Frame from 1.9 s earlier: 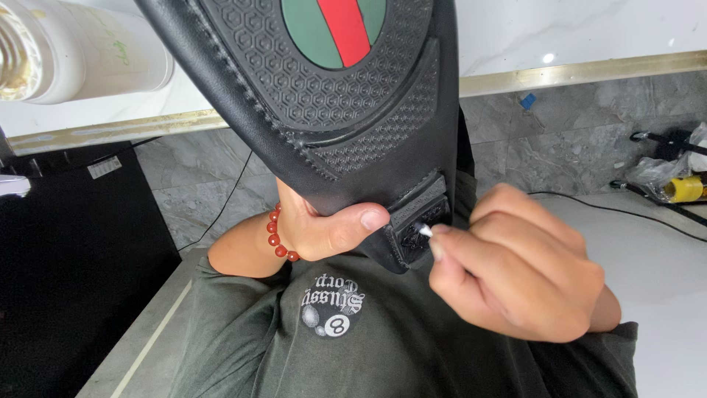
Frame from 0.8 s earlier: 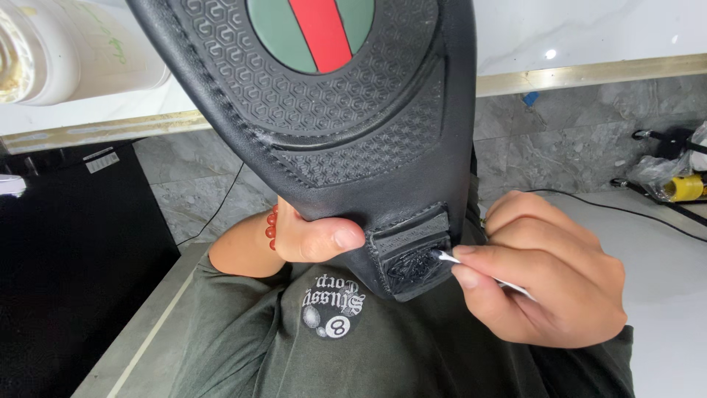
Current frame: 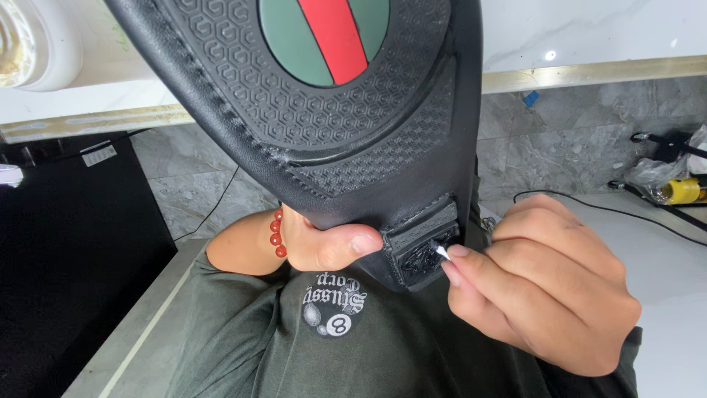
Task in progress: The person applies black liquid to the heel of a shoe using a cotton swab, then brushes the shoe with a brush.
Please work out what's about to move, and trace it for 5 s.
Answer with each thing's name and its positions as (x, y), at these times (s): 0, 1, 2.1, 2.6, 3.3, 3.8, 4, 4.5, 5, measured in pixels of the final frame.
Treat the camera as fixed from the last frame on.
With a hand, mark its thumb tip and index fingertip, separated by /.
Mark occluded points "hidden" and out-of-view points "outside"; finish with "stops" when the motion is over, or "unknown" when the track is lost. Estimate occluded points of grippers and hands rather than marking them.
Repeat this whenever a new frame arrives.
black leather loafer with red and green sole emblem: (348, 133) (350, 134) (350, 129) (356, 126) (322, 122) (285, 130) (286, 138) (300, 125) (324, 124)
white cotton swab: (444, 252) (439, 256) (434, 256) (438, 250) (456, 240) (478, 232) (478, 227) (472, 240) (475, 243)
left hand: (362, 241)/(380, 174) (369, 238)/(386, 173) (371, 232)/(377, 158) (377, 233)/(380, 160) (362, 229)/(390, 179) (359, 255)/(392, 218) (356, 260)/(391, 225) (358, 242)/(398, 220) (362, 233)/(393, 179)
right hand: (445, 252)/(466, 245) (439, 248)/(456, 245) (438, 252)/(452, 247) (450, 245)/(462, 237) (459, 233)/(477, 230) (473, 218)/(494, 215) (477, 213)/(496, 210) (470, 228)/(489, 224) (469, 231)/(486, 227)

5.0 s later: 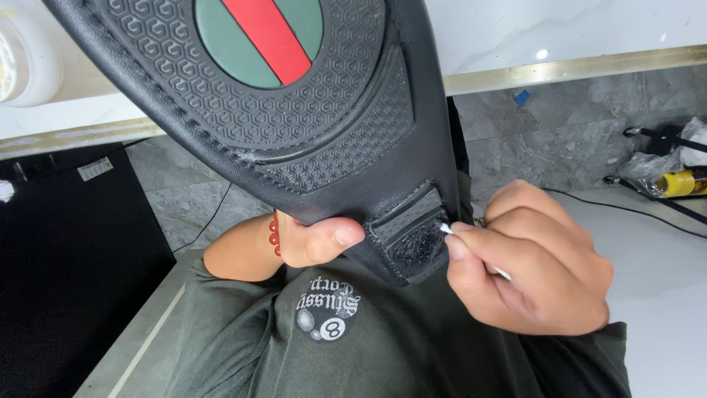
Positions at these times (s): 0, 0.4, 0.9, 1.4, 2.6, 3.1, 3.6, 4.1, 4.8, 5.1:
black leather loafer with red and green sole emblem: (309, 127) (312, 126) (312, 134) (308, 134) (356, 131) (375, 132) (369, 128) (371, 135) (368, 137) (374, 135)
white cotton swab: (455, 235) (436, 245) (435, 247) (456, 237) (421, 256) (420, 262) (416, 255) (416, 263) (415, 259) (409, 266)
left hand: (350, 232)/(378, 178) (348, 229)/(376, 176) (352, 241)/(377, 203) (352, 237)/(373, 200) (349, 223)/(361, 135) (360, 222)/(353, 105) (357, 210)/(357, 98) (352, 222)/(366, 109) (360, 230)/(354, 118) (362, 228)/(352, 107)
right hand: (450, 225)/(464, 220) (435, 232)/(449, 231) (431, 234)/(445, 230) (438, 221)/(453, 217) (429, 245)/(440, 238) (408, 266)/(431, 253) (421, 257)/(430, 251) (420, 256)/(434, 249) (418, 251)/(431, 252) (410, 252)/(426, 255)

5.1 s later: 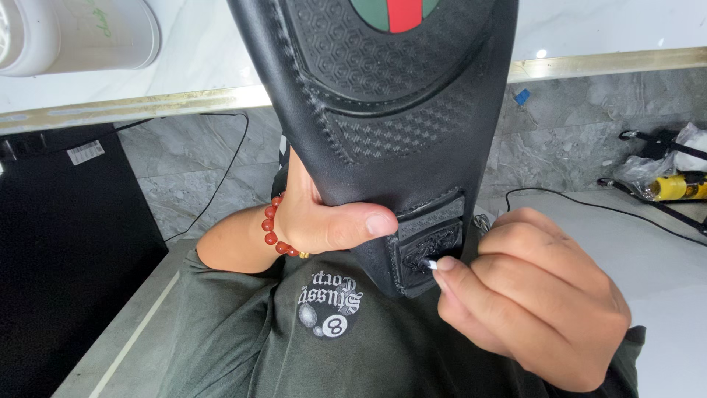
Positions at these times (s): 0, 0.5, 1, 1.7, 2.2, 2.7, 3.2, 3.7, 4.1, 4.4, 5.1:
black leather loafer with red and green sole emblem: (398, 128) (396, 125) (395, 123) (399, 126) (393, 119) (396, 120) (394, 122) (394, 119) (401, 119) (402, 118) (392, 113)
white cotton swab: (433, 264) (431, 255) (423, 255) (422, 257) (427, 263) (437, 255) (434, 256) (424, 262) (416, 280) (416, 279) (434, 256)
left hand: (381, 224)/(375, 98) (387, 219)/(377, 97) (392, 213)/(370, 95) (394, 214)/(365, 86) (389, 211)/(364, 76) (385, 211)/(372, 82) (387, 213)/(362, 89) (386, 209)/(366, 86) (384, 207)/(381, 86) (376, 201)/(393, 95) (362, 199)/(392, 107)
right hand: (432, 250)/(453, 254) (436, 244)/(457, 246) (431, 250)/(442, 242) (432, 247)/(441, 244) (432, 250)/(447, 251) (438, 247)/(456, 248) (434, 250)/(451, 244) (434, 256)/(449, 250) (420, 279)/(431, 268) (412, 281)/(432, 271) (436, 260)/(469, 249)

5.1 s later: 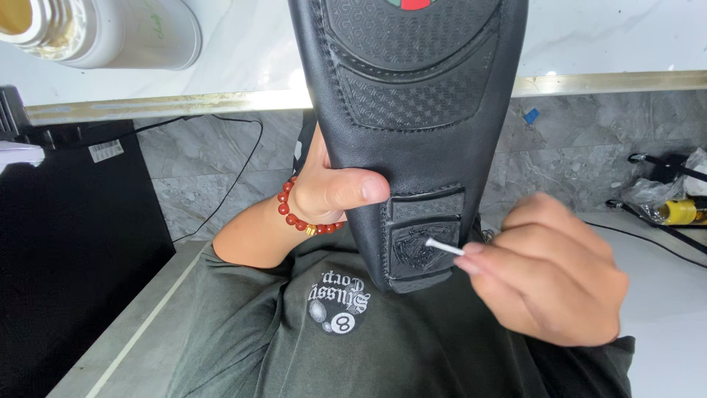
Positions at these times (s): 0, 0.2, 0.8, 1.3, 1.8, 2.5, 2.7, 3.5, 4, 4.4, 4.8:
black leather loafer with red and green sole emblem: (409, 113) (413, 115) (427, 119) (415, 116) (410, 118) (412, 118) (411, 119) (406, 117) (412, 121) stops
white cotton swab: (445, 247) (440, 243) (437, 242) (453, 239) (452, 247) (445, 254) (447, 251) (443, 259) (438, 260) (447, 247) (441, 254)
left hand: (378, 190)/(408, 108) (379, 192)/(410, 105) (394, 198)/(410, 88) (380, 191)/(405, 92) (370, 195)/(403, 107) (376, 192)/(408, 109) (374, 195)/(406, 95) (376, 197)/(401, 89) (379, 199)/(409, 97) stops
right hand: (447, 252)/(480, 238) (452, 251)/(472, 232) (455, 240)/(470, 234) (462, 235)/(488, 229) (463, 245)/(488, 241) (466, 251)/(476, 240) (463, 259)/(474, 241) (448, 259)/(469, 254) (449, 259)/(461, 253) (458, 257)/(467, 246) (457, 253)/(469, 243)

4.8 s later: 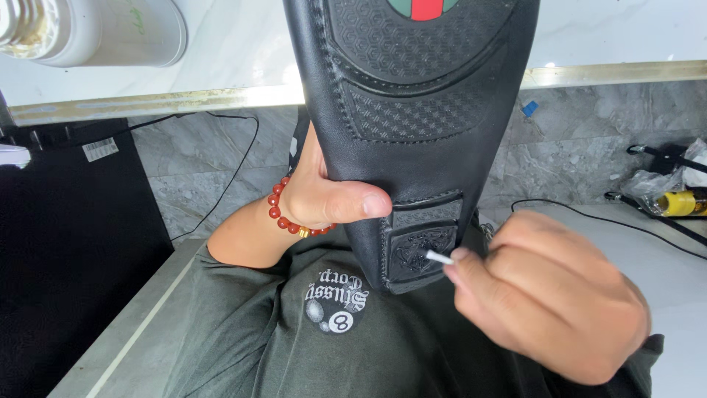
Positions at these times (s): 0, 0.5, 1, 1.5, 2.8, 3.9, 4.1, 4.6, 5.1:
black leather loafer with red and green sole emblem: (412, 122) (405, 117) (395, 116) (393, 118) (385, 115) (400, 122) stops
white cotton swab: (439, 258) (441, 266) (455, 255) (450, 257) (451, 259) (442, 250) (455, 247) (463, 247) (452, 245)
left hand: (378, 203)/(408, 98) (370, 197)/(404, 98) (363, 194)/(393, 112) (367, 199)/(393, 115) (360, 192)/(385, 107) (376, 212)/(399, 116) (375, 209)/(397, 106) (373, 211)/(394, 99) (379, 213)/(399, 116)
right hand: (456, 256)/(467, 246) (455, 271)/(466, 256) (466, 253)/(484, 238) (452, 256)/(471, 248) (464, 262)/(477, 256) (462, 256)/(469, 254) (472, 252)/(480, 247) (484, 244)/(495, 248) (468, 264)/(482, 254)

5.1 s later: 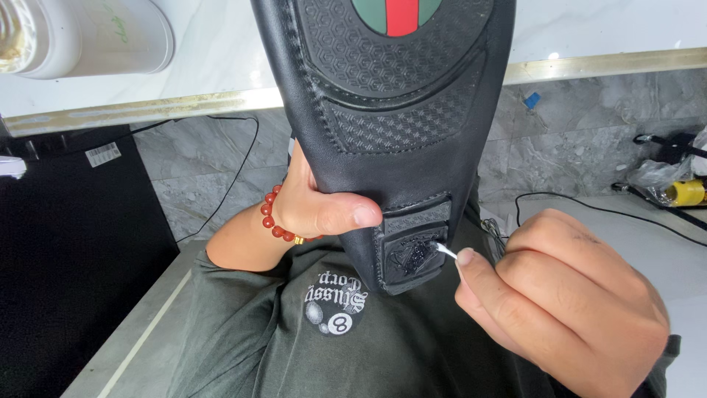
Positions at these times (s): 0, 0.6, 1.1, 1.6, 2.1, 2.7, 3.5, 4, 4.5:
black leather loafer with red and green sole emblem: (393, 128) (388, 129) (390, 126) (387, 124) (387, 120) stops
white cotton swab: (445, 250) (454, 244) (453, 252) (450, 252) (450, 251) (443, 259) (448, 256) (451, 277) (440, 273)
left hand: (371, 218)/(390, 120) (370, 221)/(377, 108) (371, 213)/(381, 106) (375, 211)/(389, 107) (371, 201)/(382, 103) (373, 187)/(378, 91) (367, 183)/(386, 98) (363, 196)/(388, 107) (368, 192)/(382, 100)
right hand: (462, 268)/(475, 259) (460, 269)/(472, 252) (463, 271)/(472, 261) (458, 276)/(471, 259) (466, 263)/(473, 255) (461, 270)/(467, 266) (464, 262)/(475, 256) (463, 284)/(476, 266) (453, 272)/(462, 272)

